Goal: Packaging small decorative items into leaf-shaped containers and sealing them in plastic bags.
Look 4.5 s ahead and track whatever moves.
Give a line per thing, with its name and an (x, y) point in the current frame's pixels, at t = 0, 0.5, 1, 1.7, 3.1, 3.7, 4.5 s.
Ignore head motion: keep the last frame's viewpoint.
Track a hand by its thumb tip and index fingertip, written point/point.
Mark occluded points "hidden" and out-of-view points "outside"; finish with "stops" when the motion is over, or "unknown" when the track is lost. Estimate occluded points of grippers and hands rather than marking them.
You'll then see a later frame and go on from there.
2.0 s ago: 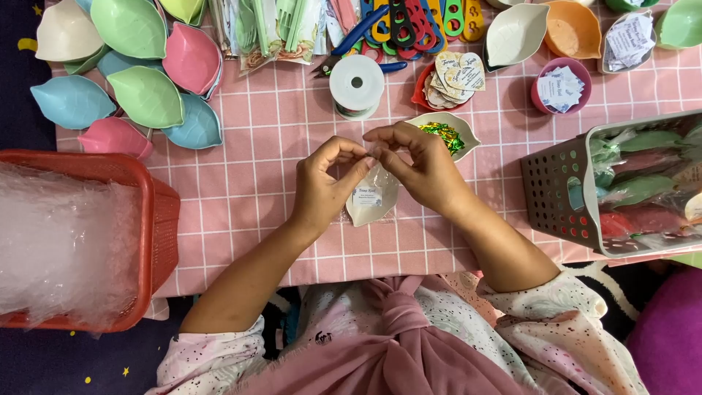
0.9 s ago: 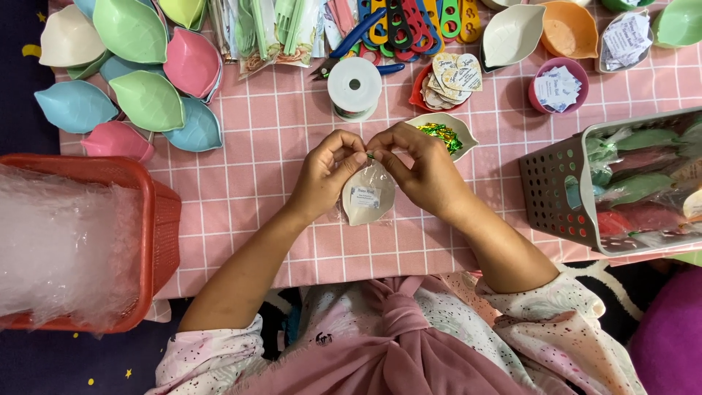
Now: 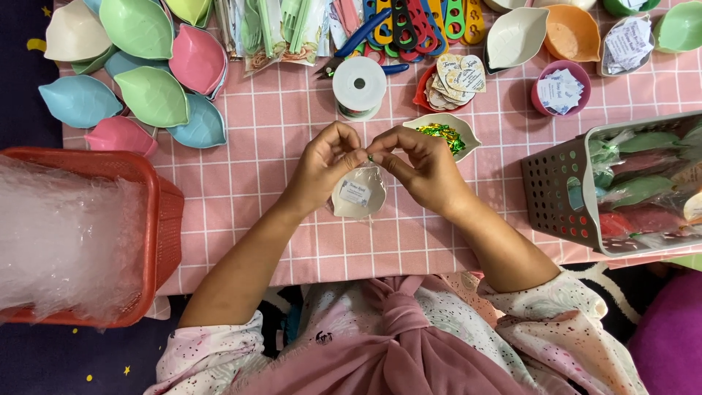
bagged cream leaf dish with label: (359, 192) (365, 188) (364, 195) (368, 190) (391, 196) (401, 180) (390, 187)
left hand: (367, 151)/(358, 144) (378, 161)/(372, 149) (374, 161)/(371, 156) (372, 162)/(370, 159) (375, 156)/(375, 145) (377, 156)/(387, 162) (394, 155)/(392, 145)
right hand: (374, 157)/(369, 154) (374, 150)/(373, 144) (374, 143)/(370, 141) (368, 150)/(373, 153) (376, 159)/(372, 158) (378, 170)/(387, 163) (381, 153)/(389, 140)

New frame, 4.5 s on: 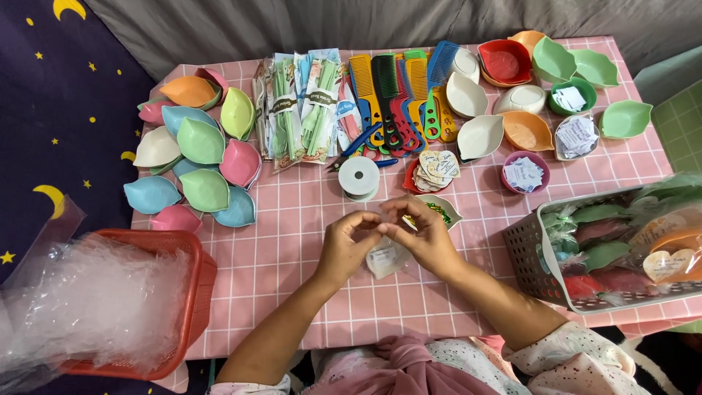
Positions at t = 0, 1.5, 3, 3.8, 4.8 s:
left hand: (387, 230)/(385, 222) (395, 231)/(391, 218) (376, 220)/(377, 214) (368, 213)/(375, 209) (374, 220)/(370, 213)
right hand: (376, 229)/(381, 219) (387, 219)/(386, 217) (388, 220)/(390, 223) (381, 227)/(374, 227) (374, 236)/(378, 233)

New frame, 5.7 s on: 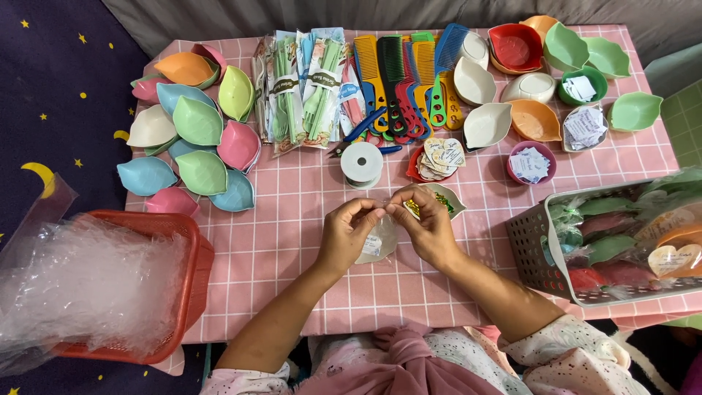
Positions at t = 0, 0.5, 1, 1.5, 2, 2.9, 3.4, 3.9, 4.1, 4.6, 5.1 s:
bagged cream leaf dish with label: (376, 239) (388, 244) (389, 248) (388, 245) (425, 249) (685, 166) (627, 191) (618, 201) (620, 197) (618, 200) (628, 206)
clear plastic bag: hidden hidden hidden hidden hidden hidden hidden hidden hidden (147, 319) (317, 314)
left hand: (381, 210)/(383, 209) (385, 214)/(387, 211) (389, 222)/(392, 218) (393, 223)/(393, 218) (387, 224)/(393, 206) (354, 202)/(366, 197) (344, 207)/(357, 203) (272, 283)/(262, 271) (203, 311)/(160, 313) (126, 320)/(129, 325) (233, 289)/(226, 282)
right hand: (389, 207)/(390, 209) (398, 200)/(392, 206) (386, 211)/(389, 215) (384, 222)/(388, 220) (434, 237)/(428, 225) outside (660, 168)/(657, 155) (663, 180)/(667, 174) (656, 183)/(679, 164) (647, 188)/(692, 160) (657, 215)/outside

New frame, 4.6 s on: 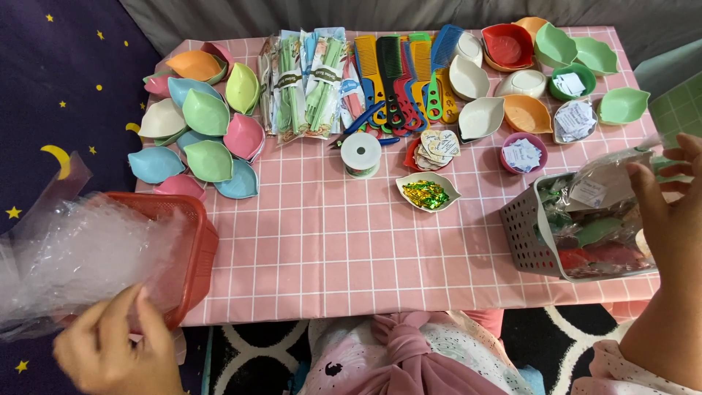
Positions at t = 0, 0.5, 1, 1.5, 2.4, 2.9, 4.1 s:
lime green leaf dish: (242, 89) (242, 89) (242, 89) (238, 78) (286, 38) (404, 192) (418, 167)
clear plastic bag: (159, 258) (313, 229) (383, 236) (383, 241) stops
left hand: (134, 284)/(137, 288) (236, 253)/(230, 247) (348, 212)/(338, 197) (252, 96)/(253, 89) (276, 85)/(279, 79) (374, 203)/(380, 202) (364, 219)/(367, 214)
right hand: (632, 167)/(673, 139) (635, 181)/(698, 154) (508, 212)/(526, 202) (462, 190)/(470, 185) (458, 191)/(462, 185) (440, 190)/(442, 179) (446, 157)/(438, 137)

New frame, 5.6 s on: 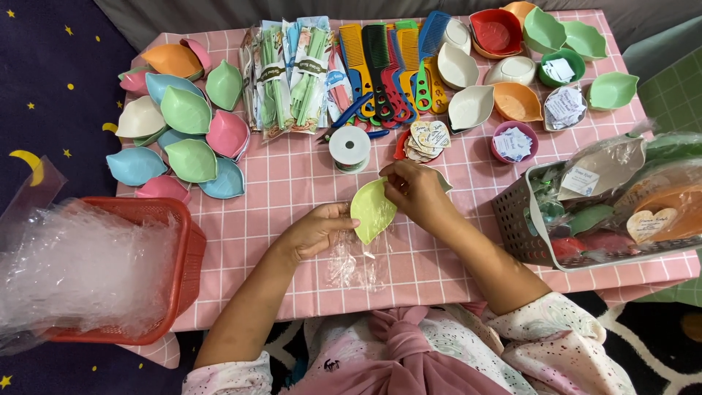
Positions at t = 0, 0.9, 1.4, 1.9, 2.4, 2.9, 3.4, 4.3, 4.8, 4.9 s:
lime green leaf dish: (373, 210) (367, 200) (363, 193) (367, 193) (368, 193) (369, 201) (362, 195) (363, 195) (369, 221) (370, 224)
clear plastic bag: (360, 255) (358, 245) (361, 238) (365, 236) (366, 236) (365, 242) (362, 234) stops
heart-shaped paper tag: (431, 134) (419, 140) (418, 141) (408, 138) (368, 185) (370, 205) (365, 198) (366, 198) (371, 221) (371, 224)
left hand: (361, 223)/(366, 210) (353, 211)/(361, 200) (350, 203)/(356, 192) (354, 205)/(360, 193) (358, 206)/(362, 193) (359, 206)/(364, 197) (352, 199)/(357, 190) (352, 199)/(357, 188) (357, 203)/(365, 191) (356, 199)/(366, 189)
right hand: (386, 186)/(383, 177) (421, 151)/(428, 133) (435, 140)/(434, 130) (424, 141)/(418, 121) (377, 176)/(373, 172) (380, 177)/(372, 170) (418, 173)/(417, 177) (424, 178)/(424, 184) (371, 197)/(369, 186) (371, 203)/(371, 192)

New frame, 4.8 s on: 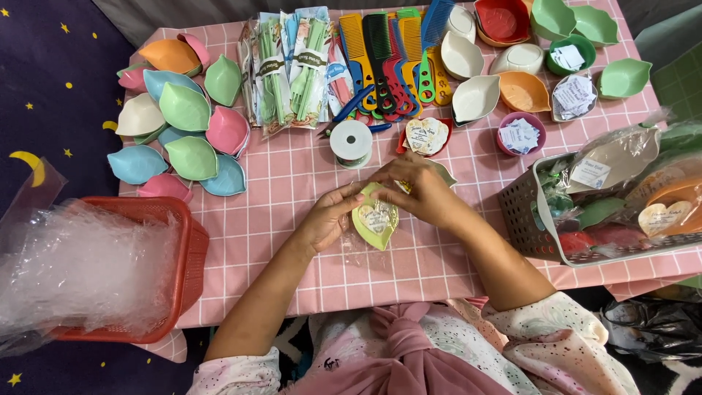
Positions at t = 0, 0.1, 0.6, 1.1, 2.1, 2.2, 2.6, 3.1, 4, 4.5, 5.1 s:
lime green leaf dish: (374, 216) (375, 219) (374, 220) (362, 230) (363, 228) (362, 244) (362, 247) (363, 246) (373, 249) (370, 240) (381, 240)
clear plastic bag: (370, 230) (370, 231) (370, 223) (365, 224) (367, 218) (368, 232) (370, 236) (369, 237) (375, 238) (375, 230) (384, 229)
heart-shaped paper tag: (376, 216) (376, 219) (372, 218) (359, 229) (360, 225) (360, 242) (358, 245) (359, 243) (370, 247) (370, 238) (381, 238)
left hand: (362, 198)/(370, 185) (360, 193)/(370, 183) (366, 202)/(374, 195) (364, 200)/(374, 202) (353, 190)/(366, 195) (363, 206)/(371, 211) (373, 216)/(383, 214) (370, 209)/(373, 204) (369, 208)/(374, 213) (367, 205)/(376, 206) (375, 213)/(374, 203)
right hand: (376, 192)/(374, 181) (376, 197)/(375, 186) (381, 191)/(382, 189) (386, 199)/(388, 201) (381, 192)/(378, 178) (374, 205)/(368, 183) (377, 204)/(366, 202) (377, 200)/(369, 203) (376, 209)/(373, 203) (378, 204)/(375, 195) (376, 200)/(371, 203)

